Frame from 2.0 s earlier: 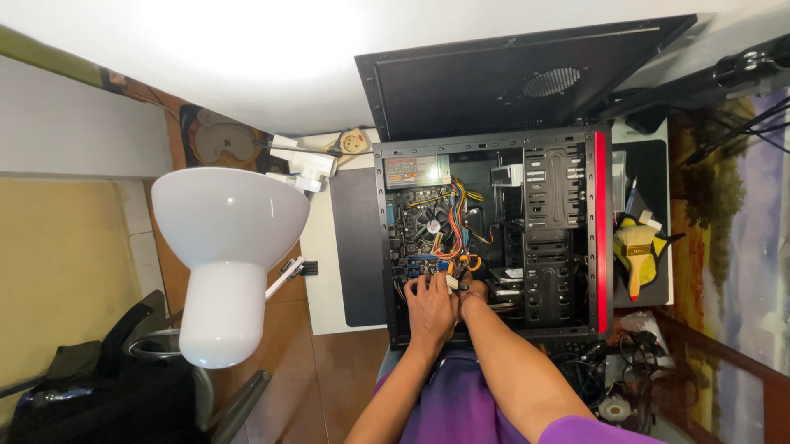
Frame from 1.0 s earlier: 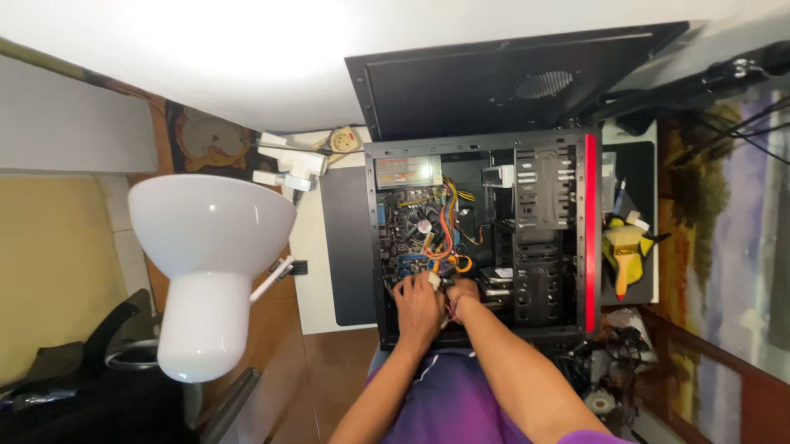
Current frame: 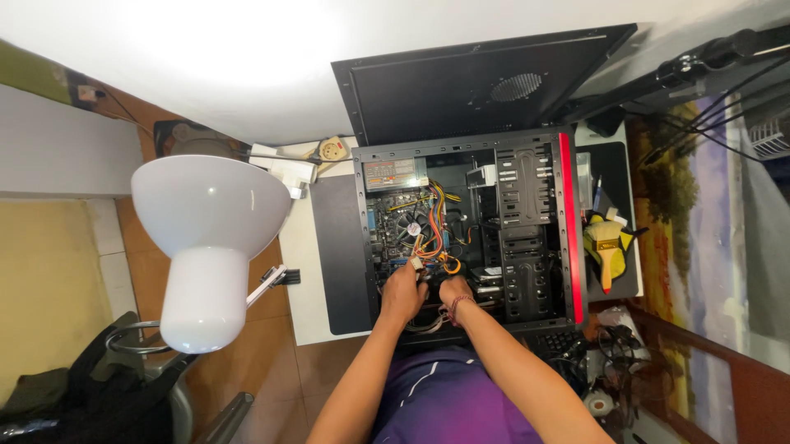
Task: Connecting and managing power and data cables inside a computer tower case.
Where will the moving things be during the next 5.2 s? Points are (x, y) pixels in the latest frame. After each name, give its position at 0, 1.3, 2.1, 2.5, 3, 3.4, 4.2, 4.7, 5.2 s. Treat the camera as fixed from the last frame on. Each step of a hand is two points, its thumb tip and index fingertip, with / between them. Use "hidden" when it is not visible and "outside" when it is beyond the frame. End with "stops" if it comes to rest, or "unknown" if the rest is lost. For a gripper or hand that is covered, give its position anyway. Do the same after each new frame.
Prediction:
right hand: (447, 279)/(446, 287) (442, 275)/(439, 282) (448, 271)/(450, 274) (449, 274)/(454, 278) (441, 270)/(453, 278) (464, 252)/(478, 251) (455, 283)/(448, 272) (442, 266)/(435, 277) (437, 263)/(433, 269)

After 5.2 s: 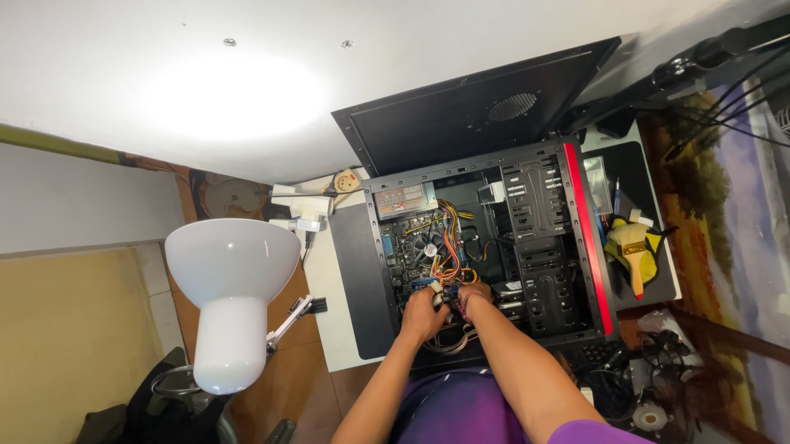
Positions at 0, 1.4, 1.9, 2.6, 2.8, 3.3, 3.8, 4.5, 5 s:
bundle of multicolored power cables with white connectors: (449, 268) (447, 269) (443, 269) (436, 268) (442, 273) (474, 270) (488, 258) stops
left hand: (446, 306)/(438, 294) (445, 305)/(438, 293) (444, 301)/(439, 287) (441, 285)/(444, 290) (438, 282)/(443, 288) (494, 308)/(486, 301) (532, 308)/(497, 269) (439, 270)/(440, 258) (473, 294)/(466, 283)
right hand: (456, 281)/(453, 287) (446, 282)/(451, 292) (453, 287)/(460, 295) (492, 287)/(493, 290) (495, 277)/(494, 275) (468, 243)/(458, 252) (490, 248)/(473, 234) (512, 234)/(497, 221) (512, 240)/(501, 232)

